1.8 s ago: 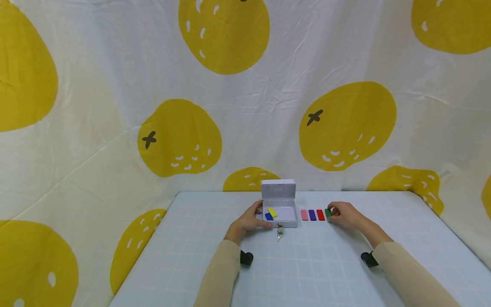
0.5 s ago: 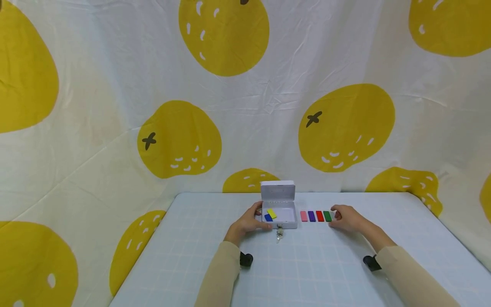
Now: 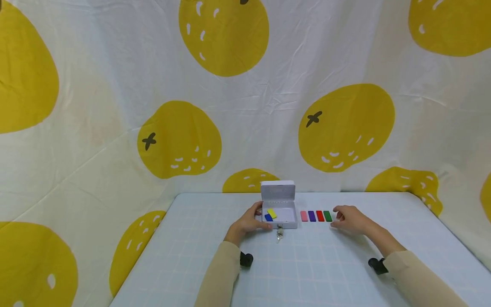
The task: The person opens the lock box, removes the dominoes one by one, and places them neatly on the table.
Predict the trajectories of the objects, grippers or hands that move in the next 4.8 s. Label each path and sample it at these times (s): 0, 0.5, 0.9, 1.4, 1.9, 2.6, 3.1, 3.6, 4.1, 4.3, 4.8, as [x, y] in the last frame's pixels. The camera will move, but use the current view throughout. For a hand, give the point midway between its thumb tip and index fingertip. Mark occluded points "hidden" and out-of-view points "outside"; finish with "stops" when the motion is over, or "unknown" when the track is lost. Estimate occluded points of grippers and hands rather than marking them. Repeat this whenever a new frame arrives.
right hand: [333, 221] [317, 219] [303, 217] [288, 214] [279, 214] [271, 215] [270, 215] [271, 217] [272, 216] stops

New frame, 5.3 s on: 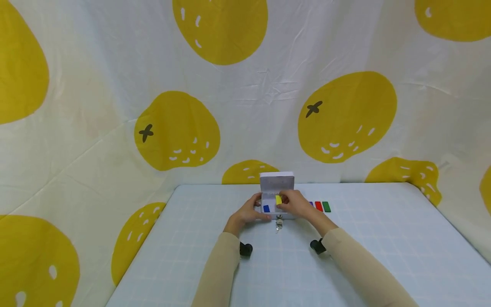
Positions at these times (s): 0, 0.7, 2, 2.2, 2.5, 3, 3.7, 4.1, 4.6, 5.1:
yellow domino: [278, 200] [288, 201] [316, 200] [321, 199] [328, 201] [334, 202] [336, 205] stops
right hand: [277, 204] [287, 205] [316, 203] [321, 203] [328, 204] [335, 206] [336, 209] stops

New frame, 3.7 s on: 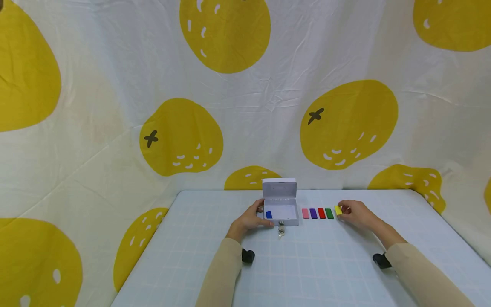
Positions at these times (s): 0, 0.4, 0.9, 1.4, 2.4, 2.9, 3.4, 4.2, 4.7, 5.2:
right hand: [339, 215] [339, 216] [339, 217] [339, 216] [340, 216] [338, 215] [329, 214] [308, 214] [293, 212] [283, 212]

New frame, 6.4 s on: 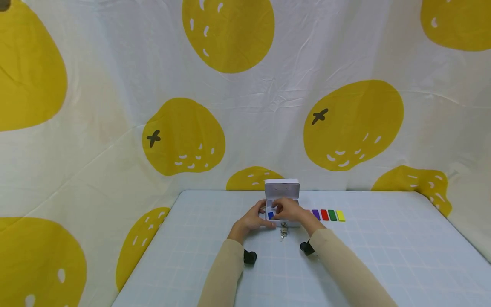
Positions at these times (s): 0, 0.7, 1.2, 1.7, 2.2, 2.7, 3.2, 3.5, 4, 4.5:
blue domino: [271, 216] [271, 214] [271, 213] [272, 211] [275, 210] [281, 209] [288, 208] [294, 208] [306, 210] [321, 210]
right hand: [272, 216] [271, 215] [270, 215] [271, 215] [273, 214] [279, 213] [287, 212] [292, 212] [305, 214] [322, 214]

